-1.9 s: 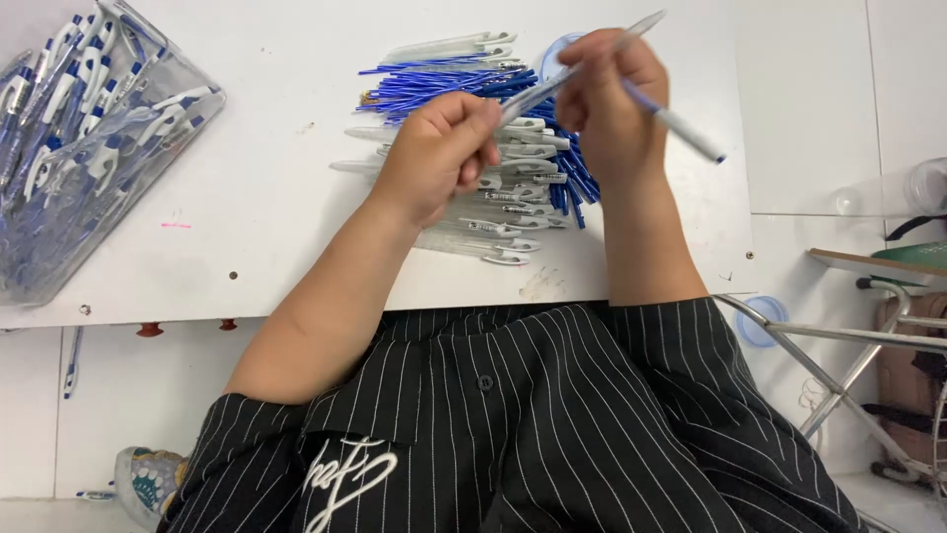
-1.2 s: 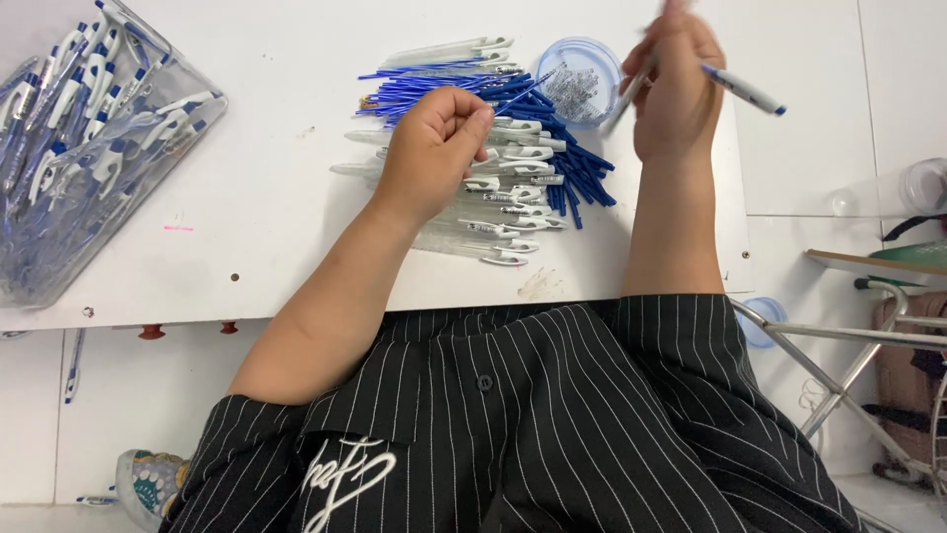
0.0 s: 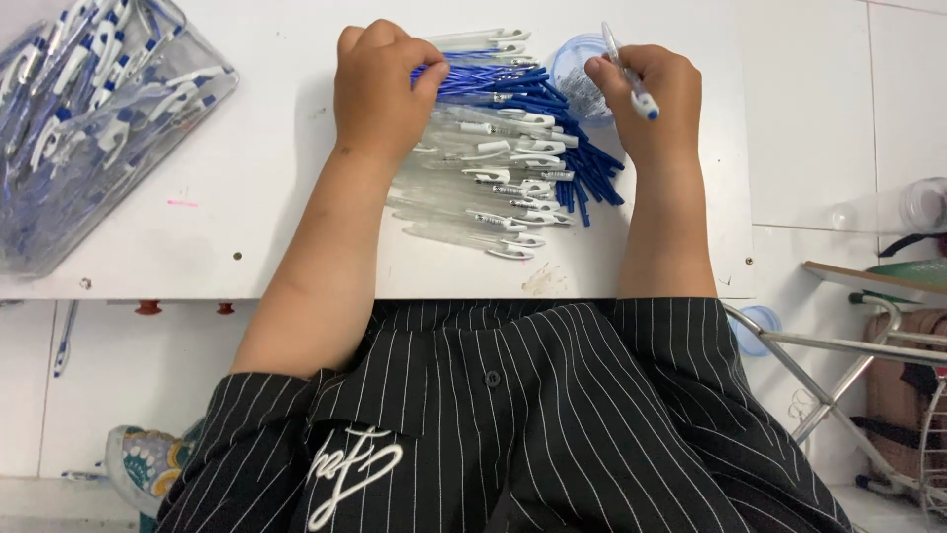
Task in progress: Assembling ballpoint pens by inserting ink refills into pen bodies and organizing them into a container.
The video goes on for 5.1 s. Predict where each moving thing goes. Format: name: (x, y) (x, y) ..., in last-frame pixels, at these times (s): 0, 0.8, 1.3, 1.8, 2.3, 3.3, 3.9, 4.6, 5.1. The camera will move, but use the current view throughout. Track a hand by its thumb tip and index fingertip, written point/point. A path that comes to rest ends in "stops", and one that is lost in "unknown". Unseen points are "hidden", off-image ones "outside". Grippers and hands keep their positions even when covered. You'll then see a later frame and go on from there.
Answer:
blue and white ballpoint pen: (633, 86) (560, 145) (571, 139) (633, 104) (612, 118) (630, 109) (629, 98) (608, 107) (614, 100)
clear pen barrel with white clip: hidden hidden hidden (199, 43) (497, 95) (487, 124) (478, 134) (490, 127) (446, 109)
dark blue pen plunger: hidden hidden hidden hidden (509, 11) (528, 41) (524, 35) (538, 42) (576, 51)
left hand: (440, 62)/(444, 63) (142, 32)/(120, 2) (100, 103)/(97, 89) outside/(204, 7) (494, 77)/(518, 40) (492, 106)/(512, 45) (501, 109)/(521, 43) (516, 124)/(530, 52) (467, 73)/(481, 33)
right hand: (592, 62)/(638, 99) (507, 97)/(510, 73) (531, 97)/(530, 109) (598, 56)/(542, 35) (535, 89)/(536, 71) (569, 65)/(540, 51) (600, 49)/(535, 33) (570, 61)/(542, 33) (564, 64)/(571, 60)

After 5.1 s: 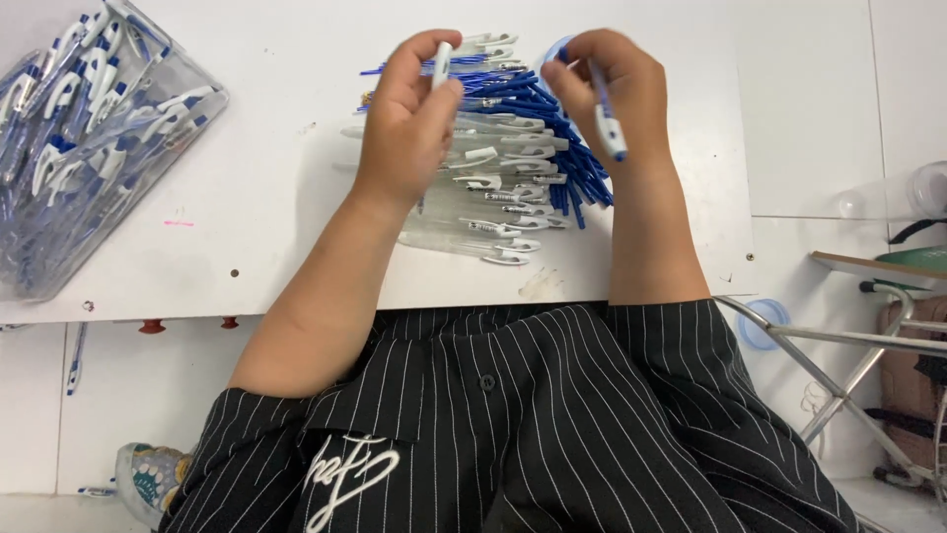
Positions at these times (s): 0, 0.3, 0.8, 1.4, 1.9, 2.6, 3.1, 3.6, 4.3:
blue and white ballpoint pen: (604, 104) (570, 129) (593, 125) (663, 78) (688, 71) (626, 85) (509, 167) (518, 157) (577, 139)
clear pen barrel with white clip: (432, 121) (439, 132) (543, 72) (609, 41) (626, 42) (612, 36) (474, 127) hidden hidden
dark blue pen plunger: (562, 56) (537, 104) hidden hidden hidden hidden hidden hidden hidden
thin blue ink refill: hidden hidden hidden (505, 108) (503, 100) (435, 81) hidden hidden hidden
left hand: (451, 85)/(463, 44) (436, 71)/(456, 51) (475, 86)/(465, 100) (494, 115)/(496, 118) (506, 99)/(510, 106) (439, 80)/(442, 85) (391, 66)/(387, 42) (120, 85)/(116, 79) (110, 40)/(132, 53)
right hand: (551, 70)/(558, 65) (526, 115)/(534, 96) (525, 82)/(511, 74) (632, 19)/(607, 39) (646, 20)/(628, 36) (608, 9)/(612, 47) (470, 132)/(473, 106) (478, 121)/(474, 97) (533, 79)/(510, 49)

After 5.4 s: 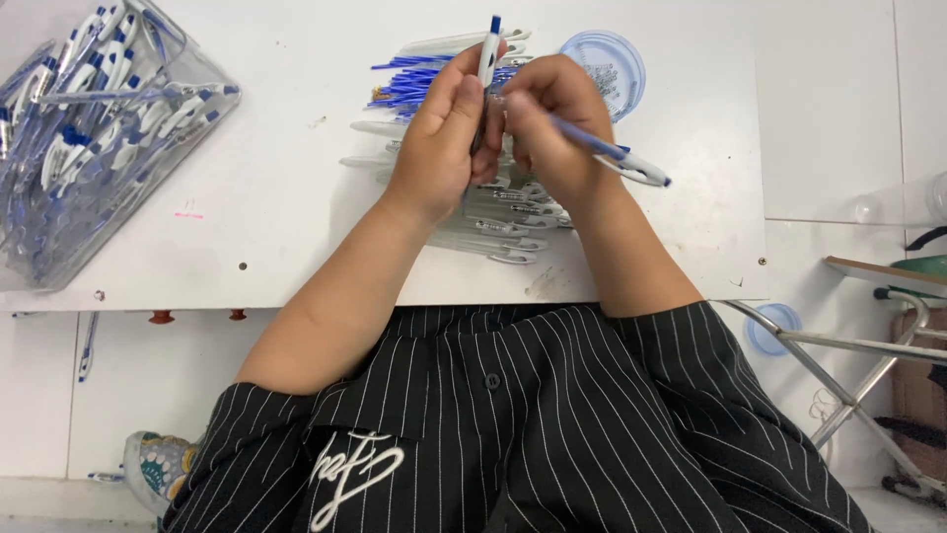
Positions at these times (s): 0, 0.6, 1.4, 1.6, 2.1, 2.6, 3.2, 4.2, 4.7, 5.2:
blue and white ballpoint pen: (584, 139) (641, 96) (600, 143) (626, 119) (696, 73) (644, 103) (683, 98) (636, 106) (503, 190) (651, 119)
clear pen barrel with white clip: (482, 110) (484, 159) (482, 145) (492, 163) (462, 150) (455, 153) (589, 56) (603, 42) (456, 128) hidden
dark blue pen plunger: (494, 30) (543, 67) (518, 39) (544, 71) (596, 110) hidden hidden hidden hidden hidden
thin blue ink refill: hidden hidden hidden hidden hidden hidden (510, 106) (456, 81) hidden hidden
left hand: (476, 78)/(502, 46) (500, 107)/(541, 83) (489, 99)/(521, 57) (506, 118)/(535, 75) (468, 106)/(504, 84) (461, 106)/(477, 81) (505, 110)/(517, 102) (455, 87)/(460, 73) (411, 76)/(405, 53) (117, 100)/(137, 83)
right hand: (516, 90)/(516, 89) (589, 32)/(544, 40) (556, 89)/(505, 65) (570, 46)/(534, 45) (593, 67)/(607, 83) (560, 109)/(573, 105) (611, 27)/(595, 42) (584, 36)/(602, 58) (465, 148)/(481, 128) (574, 44)/(585, 50)

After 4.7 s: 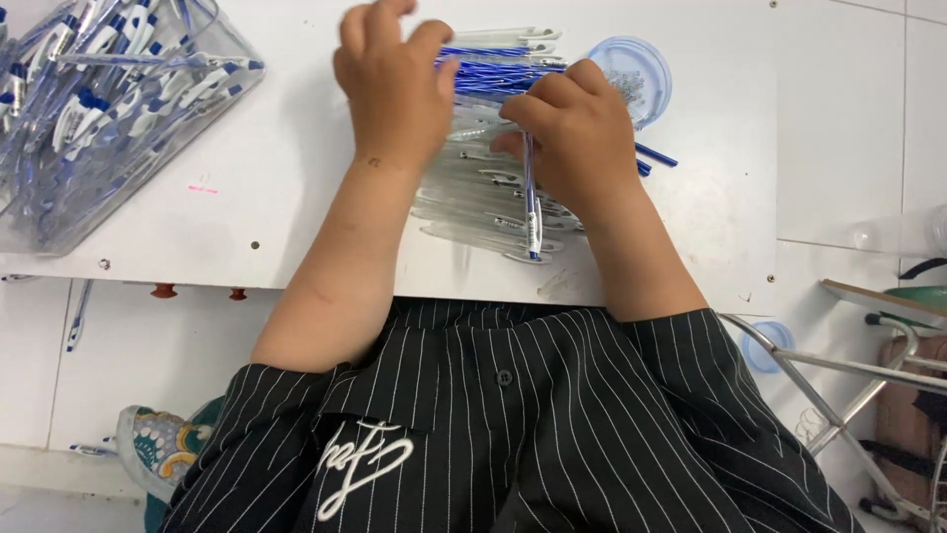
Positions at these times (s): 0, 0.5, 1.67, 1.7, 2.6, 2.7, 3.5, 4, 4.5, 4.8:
blue and white ballpoint pen: (530, 185) (689, 126) (782, 136) (775, 133) (641, 132) (623, 148) (738, 110) (629, 149) (691, 126) (780, 109)
clear pen barrel with white clip: hidden hidden (319, 57) (374, 45) (519, 125) (521, 121) (524, 153) (518, 143) (529, 160) (527, 156)
dark blue pen plunger: hidden hidden hidden hidden (552, 52) (551, 49) (589, 63) (562, 46) (599, 79) (665, 101)
left hand: (447, 62)/(444, 38) (137, 60)/(159, 45) (358, 26)/(370, 51) (390, 26)/(408, 47) (526, 78)/(550, 67) (522, 78)/(547, 68) (553, 101)/(578, 93) (534, 83)/(552, 69) (563, 114)/(587, 101) (563, 116)/(585, 114)
right hand: (495, 140)/(514, 121) (620, 43)/(629, 50) (759, 33)/(717, 44) (740, 40)/(715, 38) (540, 104)/(547, 116) (530, 108)/(539, 119) (705, 33)/(647, 34) (556, 105)/(548, 90) (621, 61)/(602, 65) (686, 65)/(683, 69)

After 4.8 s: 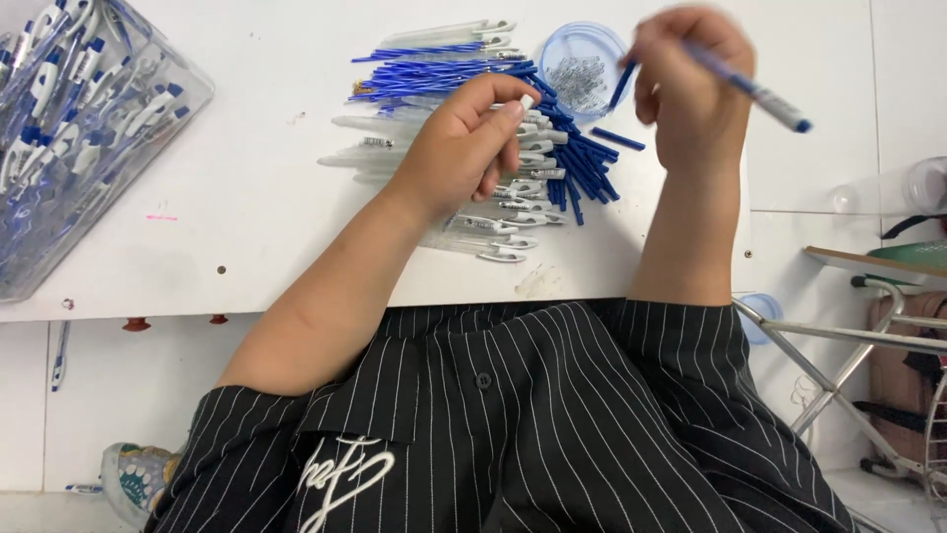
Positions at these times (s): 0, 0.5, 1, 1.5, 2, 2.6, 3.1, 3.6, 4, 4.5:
blue and white ballpoint pen: (737, 81) (623, 149) (685, 70) (733, 49) (677, 59) (509, 189) (565, 138) (580, 129) (560, 132) (571, 140)
clear pen barrel with white clip: (488, 151) (519, 133) (579, 40) (665, 32) (634, 46) (446, 133) hidden hidden hidden hidden
thin blue ink refill: hidden hidden (504, 85) (507, 75) (449, 76) hidden hidden hidden hidden hidden
left hand: (519, 108)/(542, 103) (464, 60)/(467, 71) (503, 87)/(497, 113) (495, 85)/(491, 100) (466, 68)/(466, 75) (393, 34)/(376, 14) (3, 13)/outside (85, 107)/(64, 97) (27, 130)/(28, 102) unknown
right hand: (641, 44)/(638, 49) (548, 136)/(563, 71) outside/(596, 22) outside/(667, 20) (599, 27)/(604, 61) (451, 165)/(448, 133) (518, 88)/(526, 64) (544, 80)/(542, 57) (543, 80)/(535, 56) (526, 70)/(531, 45)

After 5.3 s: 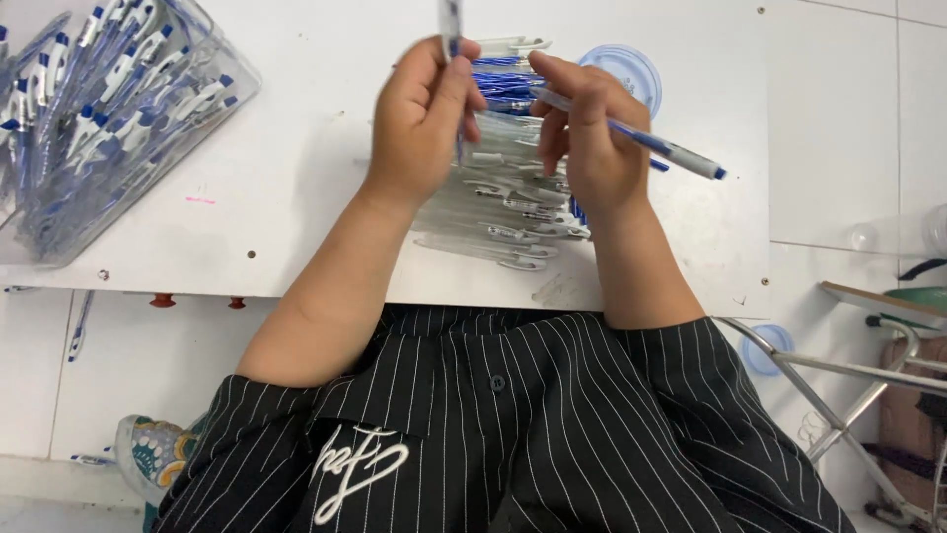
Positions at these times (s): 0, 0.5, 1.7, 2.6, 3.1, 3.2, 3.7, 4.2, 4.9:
blue and white ballpoint pen: (627, 133) (600, 146) (698, 97) (776, 84) (677, 164) (646, 179) (702, 49) (568, 119) (688, 71)
clear pen barrel with white clip: (454, 71) (502, 103) (492, 151) (499, 173) (496, 162) (482, 146) (467, 127) (461, 99) hidden
dark blue pen plunger: hidden (528, 29) (574, 62) (678, 43) (631, 145) (619, 160) hidden hidden hidden
thin blue ink refill: hidden hidden hidden (601, 98) (604, 87) (586, 63) (614, 11) (524, 69) hidden
left hand: (464, 63)/(481, 61) (510, 107)/(522, 75) (508, 160)/(554, 87) (510, 174)/(558, 129) (505, 163)/(551, 120) (494, 151)/(536, 104) (474, 139)/(517, 76) (465, 103)/(515, 46) (529, 73)/(554, 93)
right hand: (576, 86)/(532, 63) (518, 106)/(519, 99) (625, 33)/(595, 34) (705, 33)/(702, 49) (630, 156)/(626, 138) (615, 166)/(608, 154) outside (531, 74)/(539, 53) (681, 39)/(675, 45)

